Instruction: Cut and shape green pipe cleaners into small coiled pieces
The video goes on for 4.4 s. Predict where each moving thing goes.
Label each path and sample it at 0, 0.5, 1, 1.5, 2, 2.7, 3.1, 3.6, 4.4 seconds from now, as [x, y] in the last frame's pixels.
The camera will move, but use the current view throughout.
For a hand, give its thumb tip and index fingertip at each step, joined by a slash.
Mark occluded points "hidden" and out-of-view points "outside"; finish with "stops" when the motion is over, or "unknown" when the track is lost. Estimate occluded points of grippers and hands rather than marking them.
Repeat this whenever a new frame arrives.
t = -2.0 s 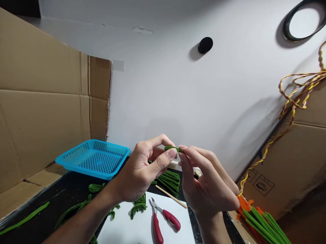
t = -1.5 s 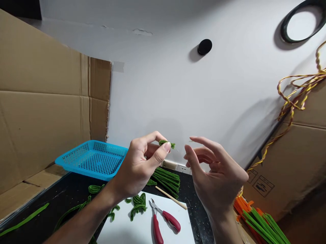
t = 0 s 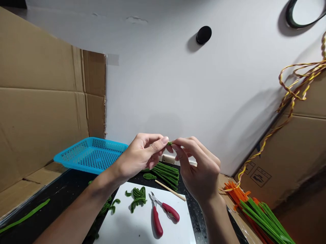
small folded green pipe cleaner piece: [169, 144] [171, 148] [171, 147] [172, 145] [166, 143] [163, 144] [161, 145] [157, 146] [179, 163]
left hand: [175, 139]/[168, 155] [177, 145]/[168, 160] [175, 146]/[173, 155] [172, 148]/[173, 152] [171, 141]/[167, 153] [159, 150]/[164, 157] [169, 148]/[162, 156] [167, 148]/[159, 156] [168, 160]/[179, 165]
right hand: [176, 146]/[172, 148] [173, 149]/[172, 150] [176, 144]/[175, 151] [178, 144]/[177, 151] [181, 148]/[176, 148] [166, 148]/[173, 160] [169, 153]/[165, 146] [169, 154]/[166, 153] [179, 165]/[180, 168]

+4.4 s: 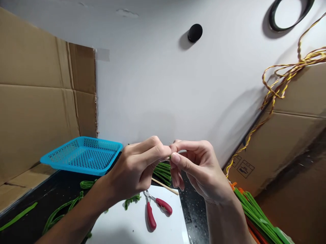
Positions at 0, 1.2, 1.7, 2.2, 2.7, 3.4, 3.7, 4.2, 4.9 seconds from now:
small folded green pipe cleaner piece: [169, 158] [166, 149] [165, 148] [167, 151] [163, 148] [158, 144] [157, 142] [148, 134] [149, 151]
wooden stick: [165, 186] [165, 186] [165, 186] [165, 186] [165, 186] [165, 186] [165, 186] [165, 186] [150, 177]
left hand: [159, 156]/[169, 160] [168, 148]/[166, 157] [165, 149]/[167, 156] [165, 151]/[167, 156] [162, 154]/[167, 157] [166, 142]/[160, 155] [162, 140]/[160, 150] [152, 134]/[153, 139] [148, 149]/[148, 156]
right hand: [168, 160]/[170, 163] [170, 146]/[171, 162] [168, 148]/[172, 161] [165, 148]/[169, 163] [168, 150]/[172, 168] [169, 149]/[168, 152] [160, 153]/[163, 160] [148, 201]/[155, 192] [154, 178]/[157, 176]

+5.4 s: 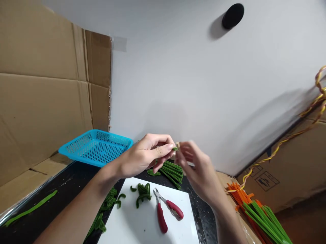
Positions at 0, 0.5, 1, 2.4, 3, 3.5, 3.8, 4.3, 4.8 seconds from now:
small folded green pipe cleaner piece: [174, 148] hidden hidden [188, 164] [186, 163] [192, 156] [189, 151] [181, 153] [181, 153]
left hand: [179, 145]/[170, 158] [187, 157]/[175, 173] [190, 163]/[174, 180] [185, 152]/[163, 168] [187, 153]/[169, 172] [199, 155]/[185, 174] [198, 148]/[188, 169] [193, 152]/[178, 168] [194, 160]/[181, 173]
right hand: [177, 154]/[175, 155] [185, 165]/[185, 164] [186, 169]/[190, 173] [196, 165]/[188, 153] [194, 163]/[188, 158] [201, 155]/[193, 170] [196, 150]/[189, 163] [193, 157]/[187, 157] [194, 160]/[190, 167]

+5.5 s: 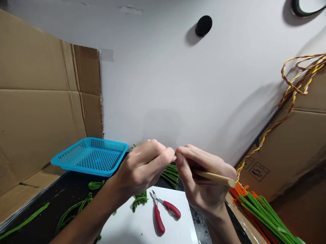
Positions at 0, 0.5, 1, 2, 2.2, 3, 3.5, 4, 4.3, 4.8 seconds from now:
small folded green pipe cleaner piece: [168, 148] [171, 149] [175, 150] [173, 146] [172, 145] [184, 153] [177, 150] [176, 152] [187, 145] [177, 145]
wooden stick: [206, 175] [195, 174] [199, 170] [199, 171] [198, 169] [207, 185] [198, 180] [197, 184] [204, 176] [205, 180]
left hand: [168, 159]/[174, 159] [168, 151]/[173, 156] [172, 154]/[168, 165] [171, 147]/[173, 156] [172, 148]/[171, 157] [172, 146]/[176, 167] [173, 155]/[175, 154] [161, 154]/[174, 152] [177, 161]/[186, 143] [173, 143]/[173, 142]
right hand: [178, 154]/[176, 164] [177, 155]/[176, 155] [180, 150]/[178, 159] [179, 149]/[177, 156] [178, 148]/[177, 157] [189, 151]/[186, 151] [185, 150]/[179, 142] [182, 151]/[179, 146] [188, 147]/[184, 148] [183, 151]/[179, 148]

